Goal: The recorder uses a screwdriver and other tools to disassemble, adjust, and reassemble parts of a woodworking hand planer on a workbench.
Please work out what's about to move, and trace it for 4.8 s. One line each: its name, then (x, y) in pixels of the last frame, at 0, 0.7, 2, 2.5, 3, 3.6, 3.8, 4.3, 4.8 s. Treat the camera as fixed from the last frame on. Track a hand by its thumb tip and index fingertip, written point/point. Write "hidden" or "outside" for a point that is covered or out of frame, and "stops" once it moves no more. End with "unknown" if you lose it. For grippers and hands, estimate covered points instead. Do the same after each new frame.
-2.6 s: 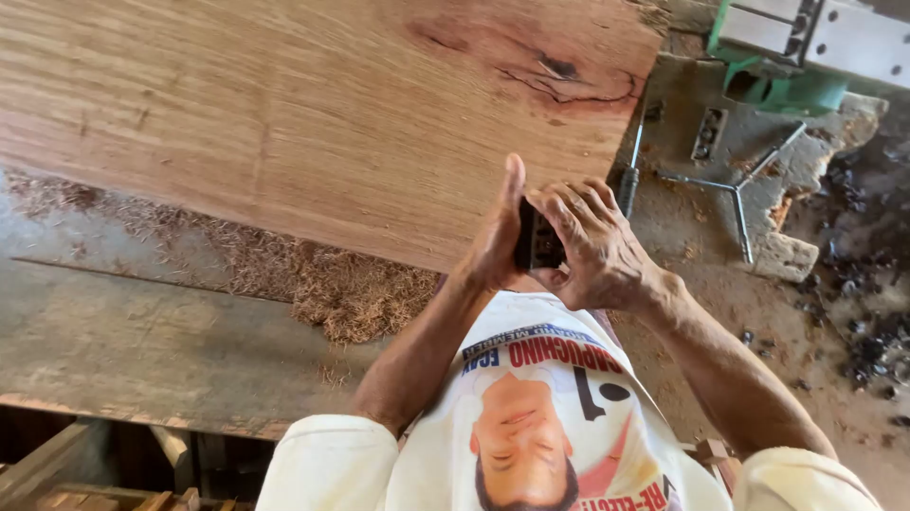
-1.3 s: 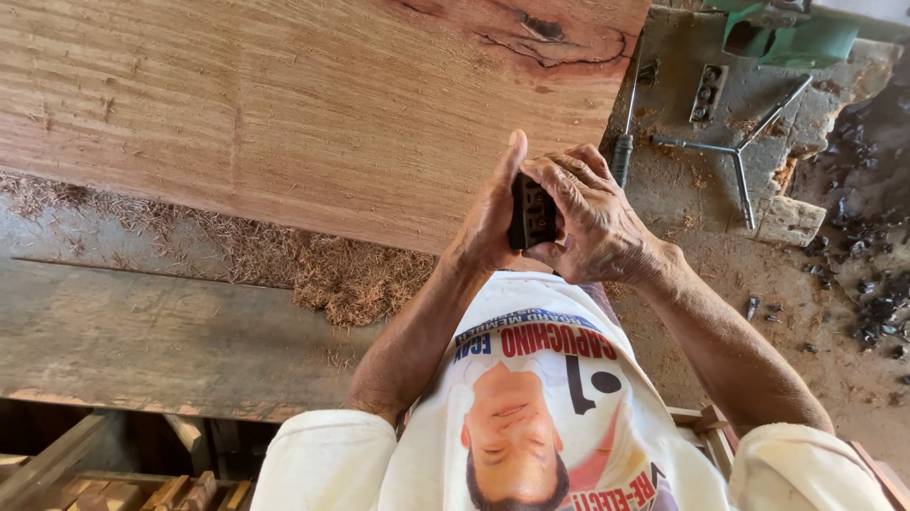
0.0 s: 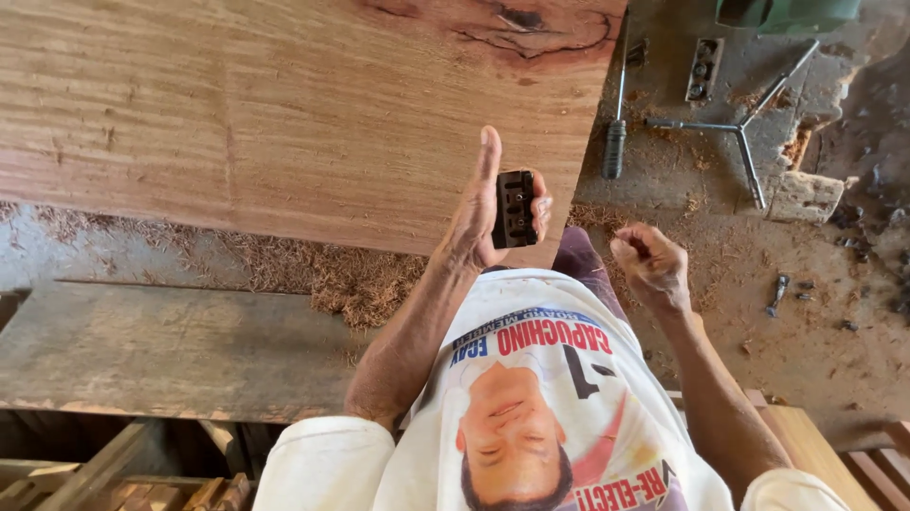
black planer blade setting block: (515, 209) (531, 214) (525, 216) (530, 212) (502, 191) (491, 188) (498, 185) (505, 174) (511, 173)
black-handled screwdriver: (619, 121) (619, 121) (619, 121) (619, 121) (619, 121) (619, 121) (616, 116) (746, 158) (771, 182)
left hand: (478, 132)/(532, 192) (513, 143)/(574, 170) (508, 143)/(571, 176) (518, 139)/(560, 184) (476, 121)/(521, 174) (450, 117)/(505, 164) (458, 115)/(513, 162) (465, 101)/(520, 157) (477, 101)/(530, 156)
right hand: (618, 244)/(619, 236) (530, 245)/(531, 183) (524, 251)/(526, 189) (526, 245)/(531, 187) (632, 182)/(630, 178) (685, 122)/(688, 145) (590, 155)/(628, 164) (767, 204)/(784, 190) (852, 197)/(845, 189)

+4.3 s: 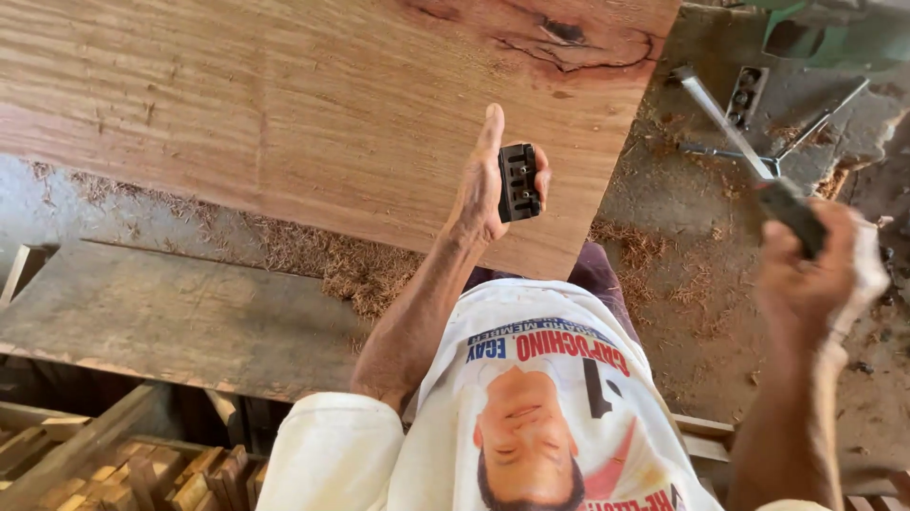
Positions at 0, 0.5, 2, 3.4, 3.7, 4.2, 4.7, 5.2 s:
black planer blade setting block: (519, 182) (525, 181) (532, 197) (536, 207) (537, 206) (535, 205) (523, 198) (524, 199)
black-handled screwdriver: (765, 180) (786, 206) (637, 187) (632, 197) (621, 201) (624, 201) (637, 215) (638, 205)
left hand: (484, 108)/(535, 166) (495, 109)/(545, 166) (519, 127)/(554, 181) (528, 140)/(559, 192) (529, 139)/(561, 191) (528, 139)/(557, 191) (512, 131)/(543, 183) (512, 131)/(542, 184)
right hand: (785, 228)/(803, 215) (866, 228)/(860, 219) (658, 215)/(726, 117) (648, 200)/(702, 153) (633, 221)/(684, 159) (642, 206)/(693, 162) (666, 236)/(732, 179) (664, 222)/(729, 163)

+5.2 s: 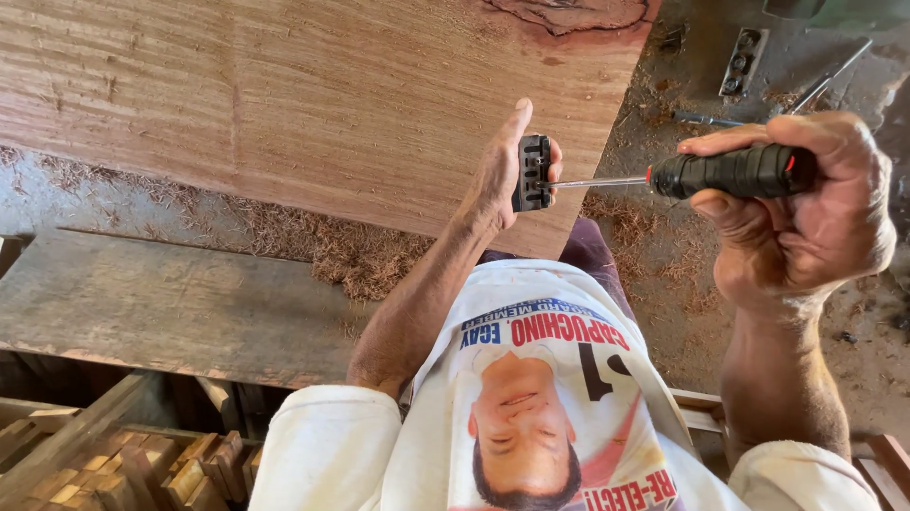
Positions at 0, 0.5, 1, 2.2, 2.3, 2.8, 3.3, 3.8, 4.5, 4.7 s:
black-handled screwdriver: (664, 177) (636, 194) (633, 194) (626, 205) (621, 205) (631, 203) (627, 205) (621, 213) (627, 207) (626, 207)
right hand: (699, 195)/(777, 127) (660, 212)/(731, 142) (650, 229)/(709, 151) (647, 216)/(675, 170) (647, 215)/(673, 168) (637, 216)/(689, 167) (628, 210)/(676, 173) (623, 238)/(660, 194) (624, 216)/(683, 172) (623, 216)/(682, 172)

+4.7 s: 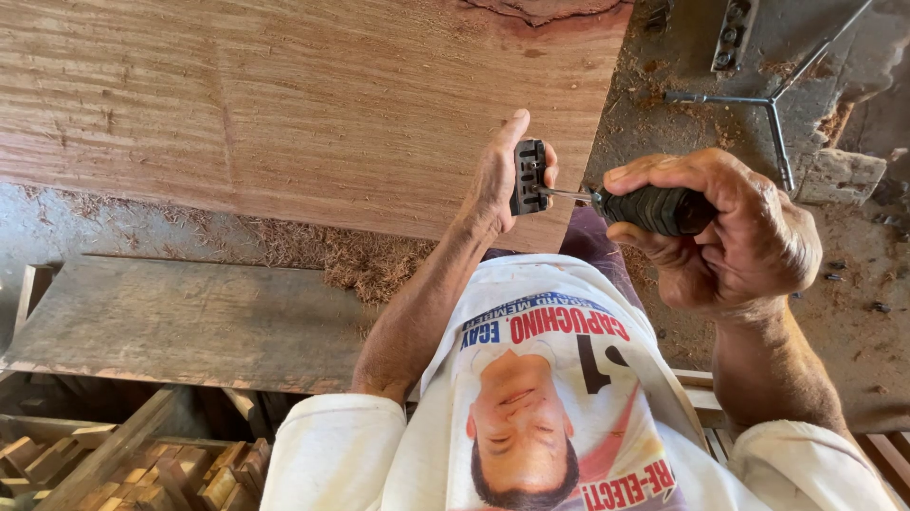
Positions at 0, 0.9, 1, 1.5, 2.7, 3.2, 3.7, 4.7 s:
black-handled screwdriver: (607, 202) (623, 201) (645, 193) (639, 171) (612, 185) (612, 180) (607, 179) (616, 184)
left hand: (518, 110)/(548, 160) (522, 113)/(551, 161) (521, 115)/(550, 160) (518, 115)/(549, 161) (527, 121)/(554, 170) (533, 125)/(557, 171) stops
right hand: (606, 211)/(659, 163) (638, 208)/(687, 156) (681, 222)/(729, 163) (659, 186)/(725, 129) (613, 201)/(654, 144) (617, 192)/(665, 137) (616, 197)/(658, 141) (627, 187)/(669, 148)

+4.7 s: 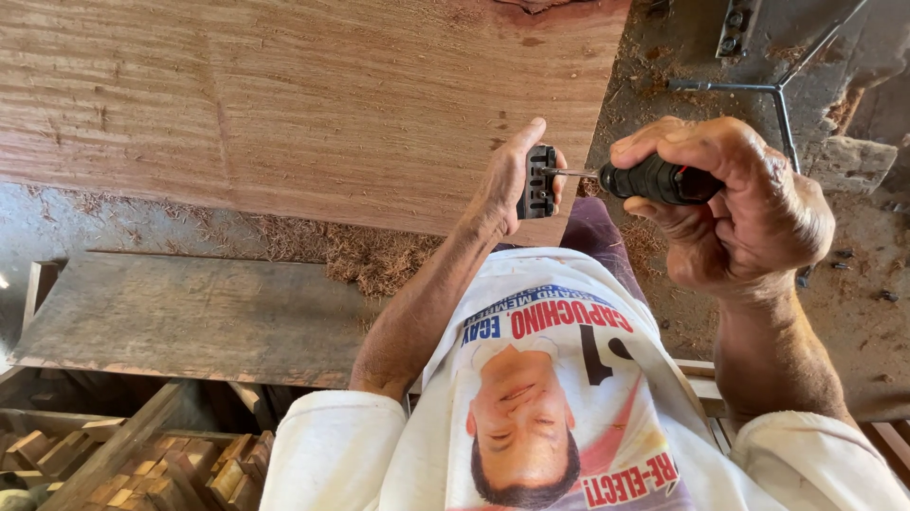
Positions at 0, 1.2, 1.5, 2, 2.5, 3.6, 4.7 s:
black planer blade setting block: (537, 182) (533, 178) (522, 169) (520, 172) (522, 175) stops
black-handled screwdriver: (614, 177) (635, 196) (630, 186) (622, 177) (629, 173) (596, 187) (595, 208)
left hand: (535, 117)/(560, 164) (530, 117)/(554, 163) (514, 108)/(540, 153) (514, 108)/(540, 156) (515, 110)/(541, 159) (515, 109)/(543, 153) (519, 111)/(548, 154)
right hand: (625, 180)/(668, 139) (665, 210)/(707, 165) (661, 199)/(717, 145) (657, 192)/(714, 131) (665, 183)/(724, 117) (615, 209)/(660, 164) (611, 223)/(644, 178)

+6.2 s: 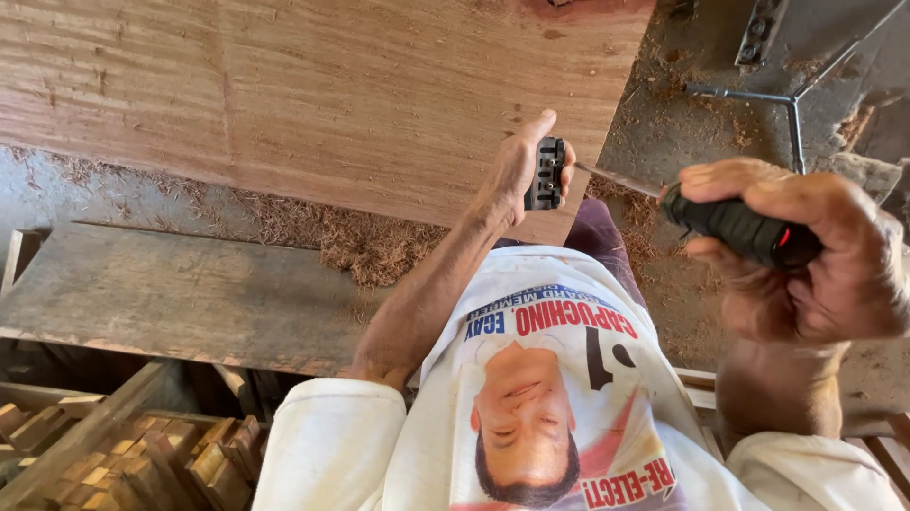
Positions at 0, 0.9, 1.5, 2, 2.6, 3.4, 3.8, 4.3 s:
black planer blade setting block: (546, 173) (539, 173) (543, 174) (542, 176) (528, 181) (550, 162) (660, 185) (680, 170)
black-handled screwdriver: (675, 203) (664, 162) (634, 181) (632, 185) (615, 269) (709, 150) (714, 163) (752, 128)
left hand: (547, 110)/(570, 156) (536, 112)/(564, 155) (544, 111)/(567, 159) (547, 115)/(567, 164) (535, 124)/(551, 170) (526, 87)/(569, 137) (627, 114)/(680, 158) (650, 99)/(703, 143)
right hand: (692, 225)/(745, 175) (693, 174)/(751, 125) (645, 198)/(687, 151) (630, 212)/(675, 169) (623, 307)/(641, 266) (725, 183)/(740, 180) (736, 189)/(766, 171) (719, 218)/(766, 139)

